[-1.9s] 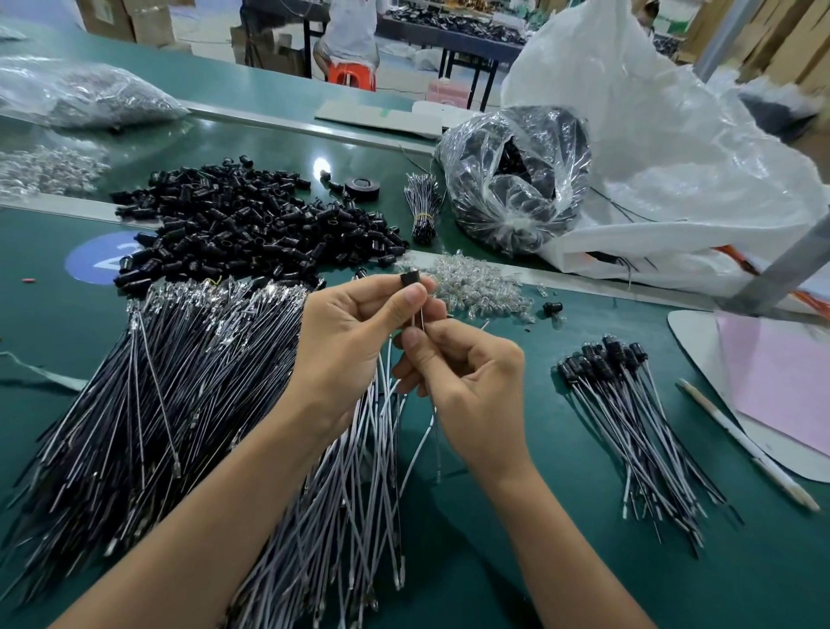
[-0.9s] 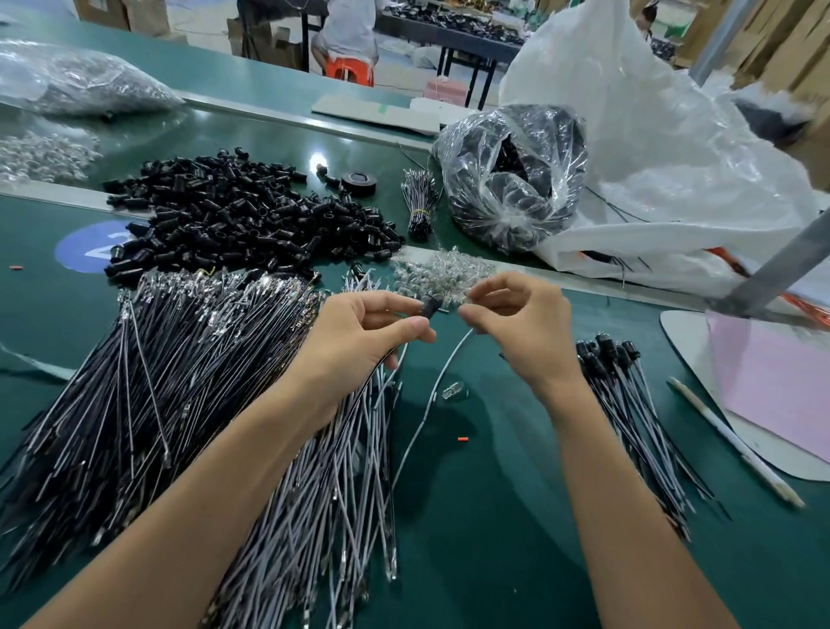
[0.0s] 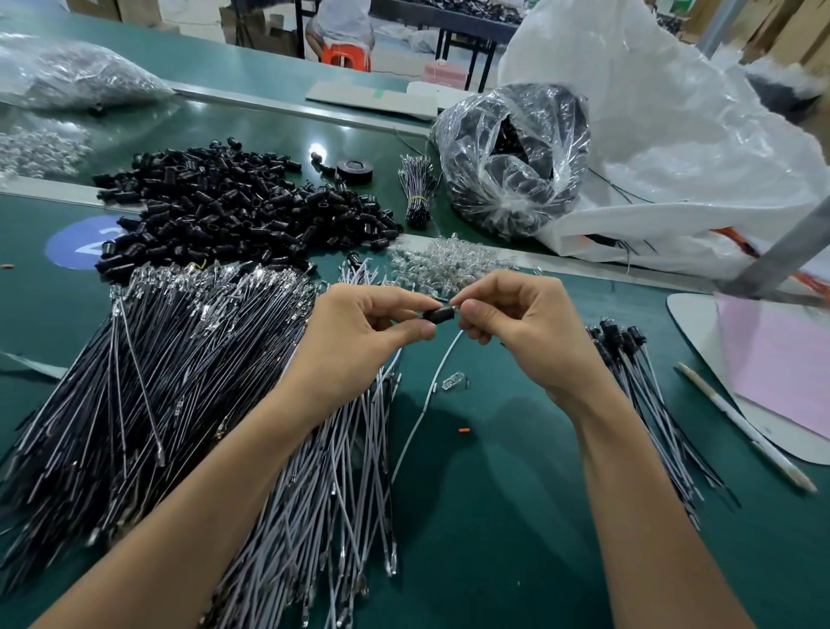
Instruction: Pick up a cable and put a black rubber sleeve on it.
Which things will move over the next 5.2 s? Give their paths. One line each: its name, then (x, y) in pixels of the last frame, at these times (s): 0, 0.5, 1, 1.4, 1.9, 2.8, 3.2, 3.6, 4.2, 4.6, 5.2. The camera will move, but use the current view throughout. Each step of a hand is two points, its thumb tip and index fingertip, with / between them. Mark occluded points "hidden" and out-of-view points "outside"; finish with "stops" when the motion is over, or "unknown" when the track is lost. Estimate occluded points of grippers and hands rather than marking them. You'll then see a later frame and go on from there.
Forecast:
black sleeve with attached wire pair: (437, 315) (437, 325) (454, 293) (694, 303) hidden hidden hidden hidden hidden hidden hidden
black cable: hidden hidden hidden hidden hidden (296, 248) (439, 346) (375, 374) (404, 301) (414, 301) (428, 333)
black cable: hidden hidden hidden hidden hidden hidden hidden hidden hidden (294, 308) (329, 283)
left hand: (439, 331)/(448, 304) (429, 339)/(443, 304) (458, 315)/(452, 302) (295, 249)/(291, 245) (325, 312)/(304, 303) (305, 218)/(317, 211) (340, 309)/(376, 302) (287, 306)/(315, 298) (327, 327)/(321, 334) (312, 275)/(298, 264) (267, 188)/(256, 185)
right hand: (458, 307)/(453, 306) (449, 319)/(445, 317) (457, 284)/(453, 277) (707, 242)/(670, 251) (468, 304)/(463, 301) (380, 298)/(353, 322) (462, 274)/(448, 280) (375, 340)/(377, 340) (404, 314)/(406, 321) (405, 309)/(408, 316) (418, 297)/(418, 303)

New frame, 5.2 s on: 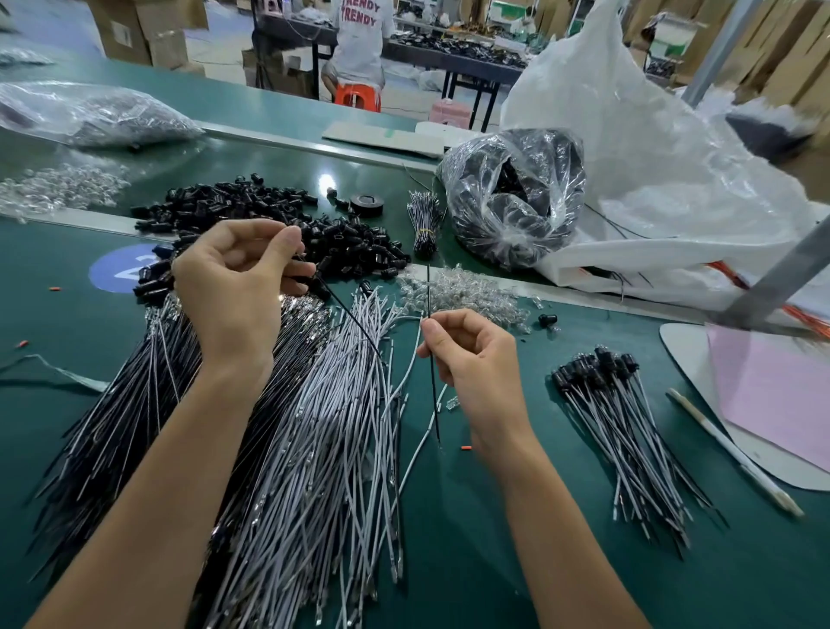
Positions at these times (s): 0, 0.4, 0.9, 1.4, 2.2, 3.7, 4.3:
black cable: (432, 355) (431, 359) (427, 365) (440, 306) (435, 345) (464, 298) (456, 305)
gray cable: hidden hidden hidden (400, 343) (326, 272) (450, 297) (448, 306)
left hand: (296, 227)/(286, 224) (256, 193)/(254, 198) (335, 333)/(323, 319) (384, 216)/(384, 218) (338, 203)/(336, 209) (352, 276)/(364, 264) (369, 264)/(376, 259)
right hand: (423, 323)/(423, 328) (420, 326)/(421, 331) (417, 330)/(417, 337) (433, 307)/(432, 314) (424, 316)/(425, 321) (460, 308)/(461, 311) (454, 311)/(454, 315)

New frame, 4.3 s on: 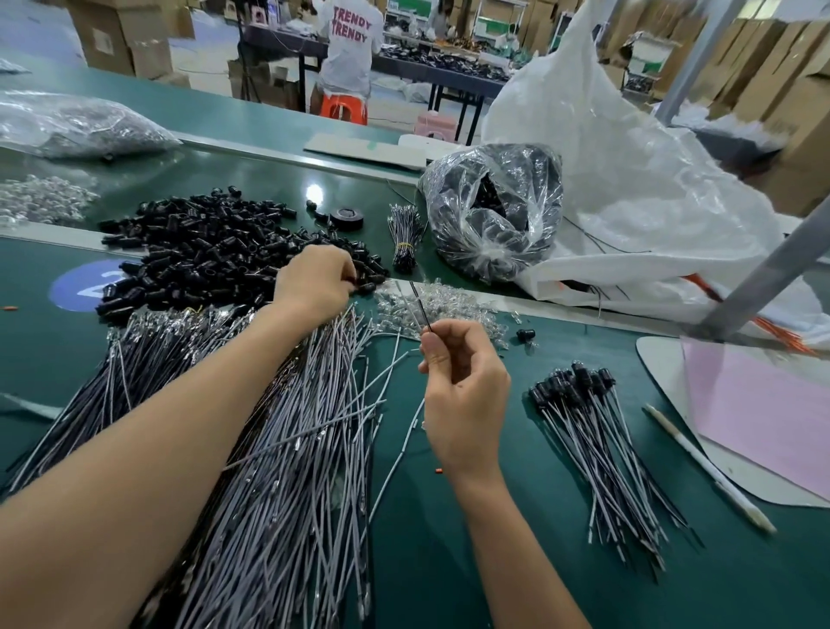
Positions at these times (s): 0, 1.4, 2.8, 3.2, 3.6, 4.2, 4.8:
black cable: (428, 324) (448, 344) (456, 348) (464, 345) (458, 349) (447, 372) (415, 326)
gray cable: (419, 326) (423, 346) (429, 345) (430, 341) (429, 345) (420, 332) (411, 319)
black rubber sleeve: hidden (393, 349) (389, 345) (386, 341) (394, 346) (404, 352) (474, 328)
left hand: (345, 280)/(352, 274) (399, 364)/(396, 334) (390, 357)/(389, 330) (387, 353)/(387, 328) (394, 358)/(394, 331) (390, 353)/(399, 334) (339, 325)/(346, 311)
right hand: (426, 331)/(425, 335) (433, 342)/(431, 337) (450, 342)/(446, 341) (458, 338)/(456, 334) (444, 345)/(441, 343) (407, 359)/(407, 345) (474, 335)/(480, 326)

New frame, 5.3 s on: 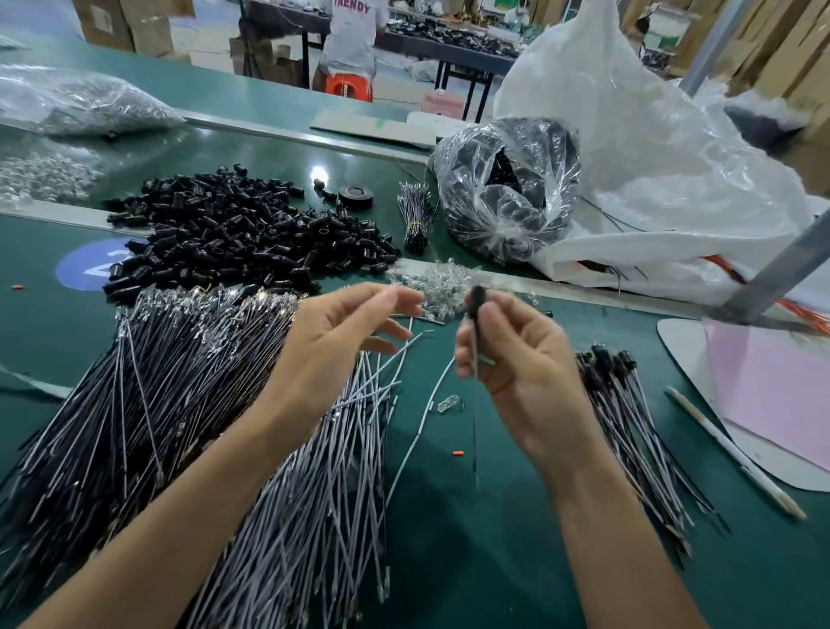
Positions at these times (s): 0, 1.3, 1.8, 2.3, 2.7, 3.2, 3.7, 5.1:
black cable: (476, 370) (447, 397) (448, 396) (430, 382) (432, 382) (430, 384) (432, 389) hidden
gray cable: (475, 402) (426, 392) (428, 391) (434, 398) (439, 399) (440, 403) (440, 413) hidden
black rubber sleeve: (476, 302) (412, 327) (414, 329) (413, 330) (413, 331) (414, 329) (421, 337) (429, 321)
left hand: (393, 293)/(424, 299) (402, 301)/(410, 294) (409, 302)/(410, 293) (405, 303)/(413, 294) (404, 304)/(414, 301) (424, 323)/(417, 305) (429, 333)/(423, 312) (437, 342)/(443, 307)
right hand: (481, 313)/(463, 306) (407, 355)/(404, 356) (408, 356)/(409, 357) (410, 355)/(409, 354) (409, 356)/(411, 353) (406, 349)/(406, 343) (407, 349)/(409, 352) (416, 346)/(423, 368)

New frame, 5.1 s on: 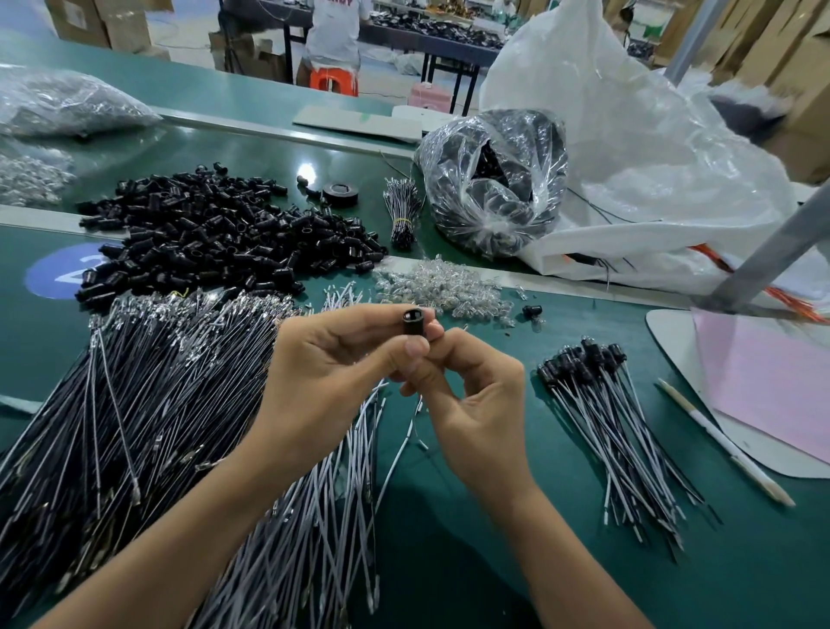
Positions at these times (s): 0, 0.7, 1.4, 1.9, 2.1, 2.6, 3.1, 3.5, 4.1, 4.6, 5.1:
black rubber sleeve: (414, 323) (405, 326) (404, 311) (396, 305) (395, 304) (389, 292) (408, 312) (419, 333) (425, 342) (423, 344) (421, 357)
small clear bulb: hidden hidden hidden hidden hidden hidden (474, 304) (432, 327) (438, 336) (436, 345) (437, 357)
left hand: (422, 345)/(427, 308) (420, 347)/(427, 321) (417, 341)/(423, 314) (412, 332)/(420, 310) (408, 328)/(422, 322) (390, 319)/(401, 279) (403, 327)/(412, 306) (416, 344)/(423, 333) (419, 349)/(429, 338) (420, 351)/(424, 342) (419, 363)/(428, 350)
right hand: (402, 349)/(410, 371) (398, 344)/(404, 367) (396, 341)/(408, 369) (387, 356)/(414, 383) (385, 359)/(396, 385) (513, 324)/(512, 316) (479, 309)/(469, 299) (429, 340)/(436, 321) (438, 344)/(439, 328) (443, 348)/(444, 339) (449, 359)/(440, 358)

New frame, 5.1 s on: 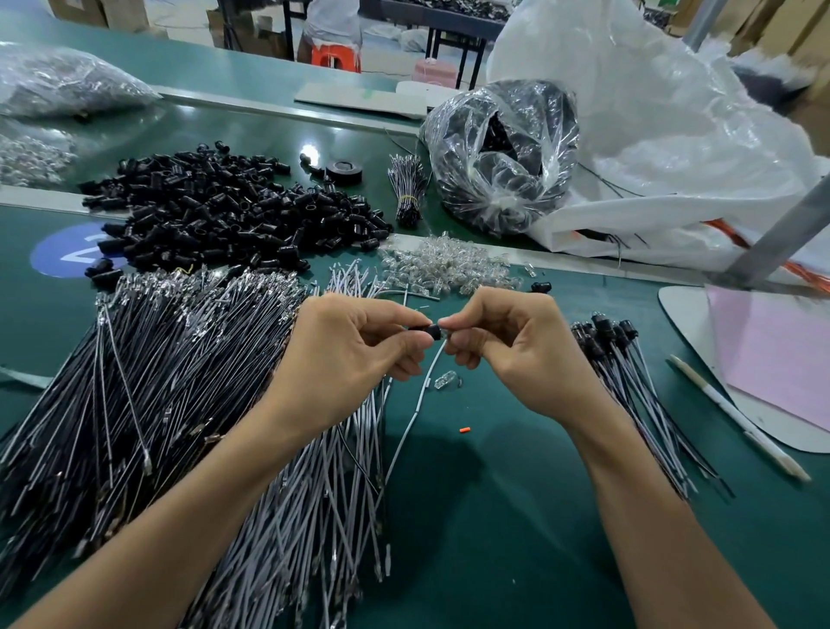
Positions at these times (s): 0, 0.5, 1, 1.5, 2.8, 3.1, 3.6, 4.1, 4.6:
black cable: hidden hidden (398, 367) (454, 387) (451, 402) (453, 390) (461, 385) hidden hidden
gray cable: hidden hidden (398, 386) (457, 405) (437, 416) (426, 414) (437, 407) stops
black rubber sleeve: (428, 332) (428, 309) (389, 271) (418, 302) (416, 299) (412, 297) (415, 295) (410, 299) (405, 296)
small clear bulb: (445, 332) (453, 300) hidden hidden hidden hidden hidden hidden hidden
left hand: (426, 339)/(436, 324) (420, 314)/(424, 312) (386, 278)/(415, 279) (416, 296)/(437, 300) (411, 294)/(428, 289) (407, 290)/(424, 286) (413, 289)/(427, 282) (406, 293)/(422, 288) (402, 290)/(425, 288)
right hand: (457, 335)/(448, 333) (467, 300)/(466, 293) (425, 318)/(416, 335) (415, 325)/(404, 359) (418, 324)/(418, 332) (415, 319)/(415, 320) (420, 318)/(417, 326) (409, 319)/(411, 316) (401, 322)/(401, 329)

